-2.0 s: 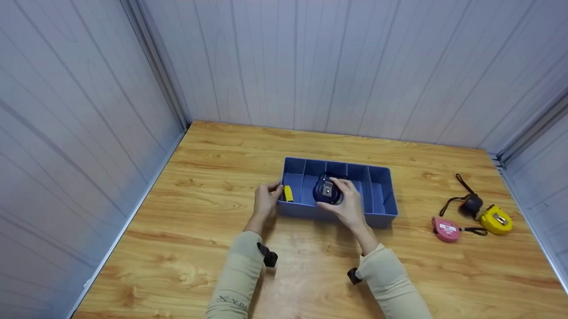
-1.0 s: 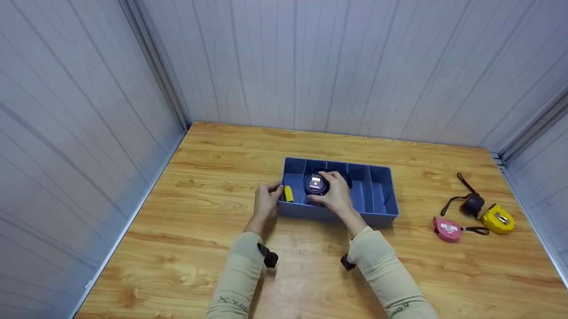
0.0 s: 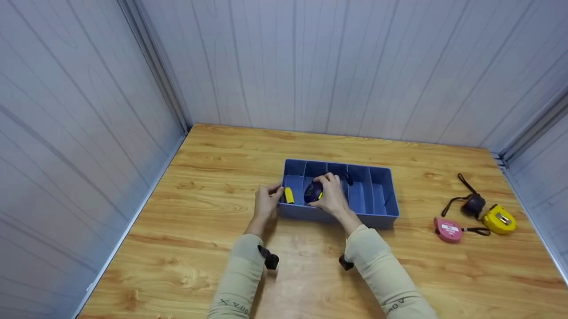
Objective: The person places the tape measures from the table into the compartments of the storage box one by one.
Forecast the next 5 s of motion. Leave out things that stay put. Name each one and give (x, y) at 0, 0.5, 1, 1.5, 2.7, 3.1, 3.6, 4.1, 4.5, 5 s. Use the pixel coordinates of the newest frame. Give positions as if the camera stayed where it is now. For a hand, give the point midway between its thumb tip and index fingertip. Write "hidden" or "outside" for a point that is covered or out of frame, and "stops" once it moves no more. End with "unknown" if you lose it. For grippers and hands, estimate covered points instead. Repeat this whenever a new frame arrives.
right hand: (308, 192) (311, 189) (319, 186) (330, 186) (366, 201) (381, 205) (402, 209) (422, 211) (436, 214) (448, 219)

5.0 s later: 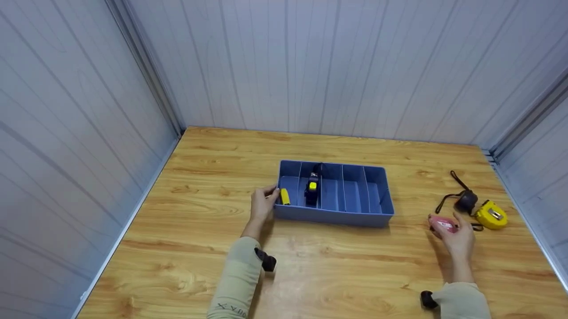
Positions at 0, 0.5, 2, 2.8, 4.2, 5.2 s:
pink tape measure: (444, 225) (443, 226) (442, 226) (442, 225) (419, 213) (385, 206)
right hand: (442, 215) (444, 219) (440, 222) (440, 221) (417, 210) (381, 204)

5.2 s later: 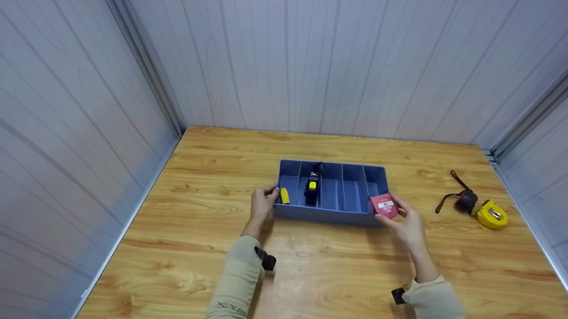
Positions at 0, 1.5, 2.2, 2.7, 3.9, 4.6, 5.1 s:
pink tape measure: (384, 206) (345, 193) (339, 188) (337, 188) (335, 192) (331, 190) (330, 190)
right hand: (381, 204) (341, 191) (335, 185) (333, 186) (331, 189) (334, 189) (342, 185)

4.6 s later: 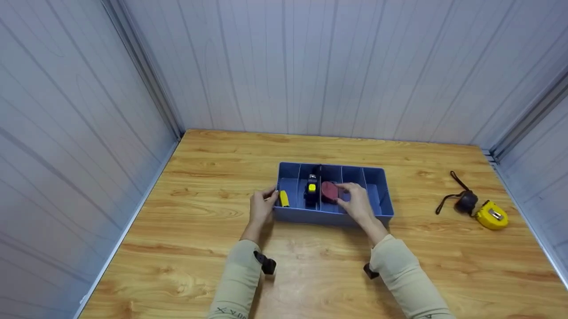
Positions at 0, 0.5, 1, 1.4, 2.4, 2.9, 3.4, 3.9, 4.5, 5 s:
right hand: (333, 191) (342, 187) (354, 181) (370, 177) (412, 173) (430, 174) (443, 177) (459, 185) (466, 194) (465, 198)

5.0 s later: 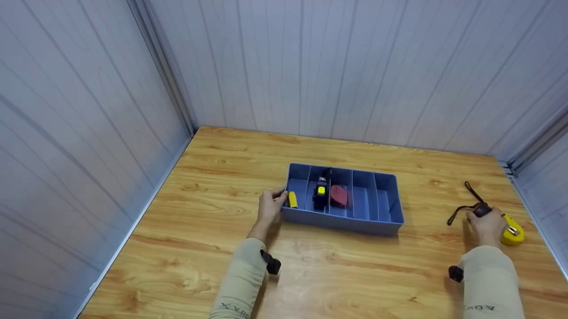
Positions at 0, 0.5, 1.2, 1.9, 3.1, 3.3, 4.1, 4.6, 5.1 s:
black and orange tape measure: (481, 211) (482, 212) (481, 214) (475, 209) (459, 204) (453, 203) (431, 203) (414, 202) (400, 203)
right hand: (480, 210) (481, 210) (479, 212) (474, 205) (457, 202) (452, 202) (431, 203) (414, 204) (400, 205)

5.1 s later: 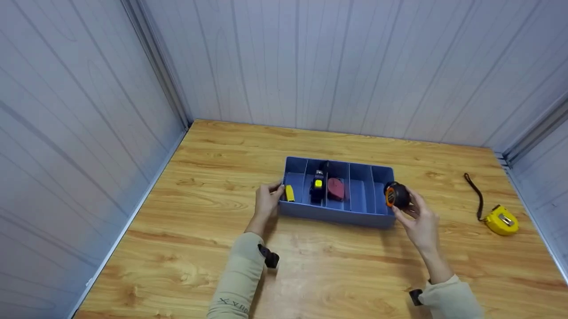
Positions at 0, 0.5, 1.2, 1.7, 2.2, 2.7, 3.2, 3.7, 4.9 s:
black and orange tape measure: (398, 196) (385, 196) (370, 194) (364, 190) (362, 189) (358, 190) (357, 194) (358, 203) (358, 203)
right hand: (397, 197) (385, 198) (369, 193) (361, 187) (358, 184) (354, 185) (352, 188) (355, 188) (393, 182)

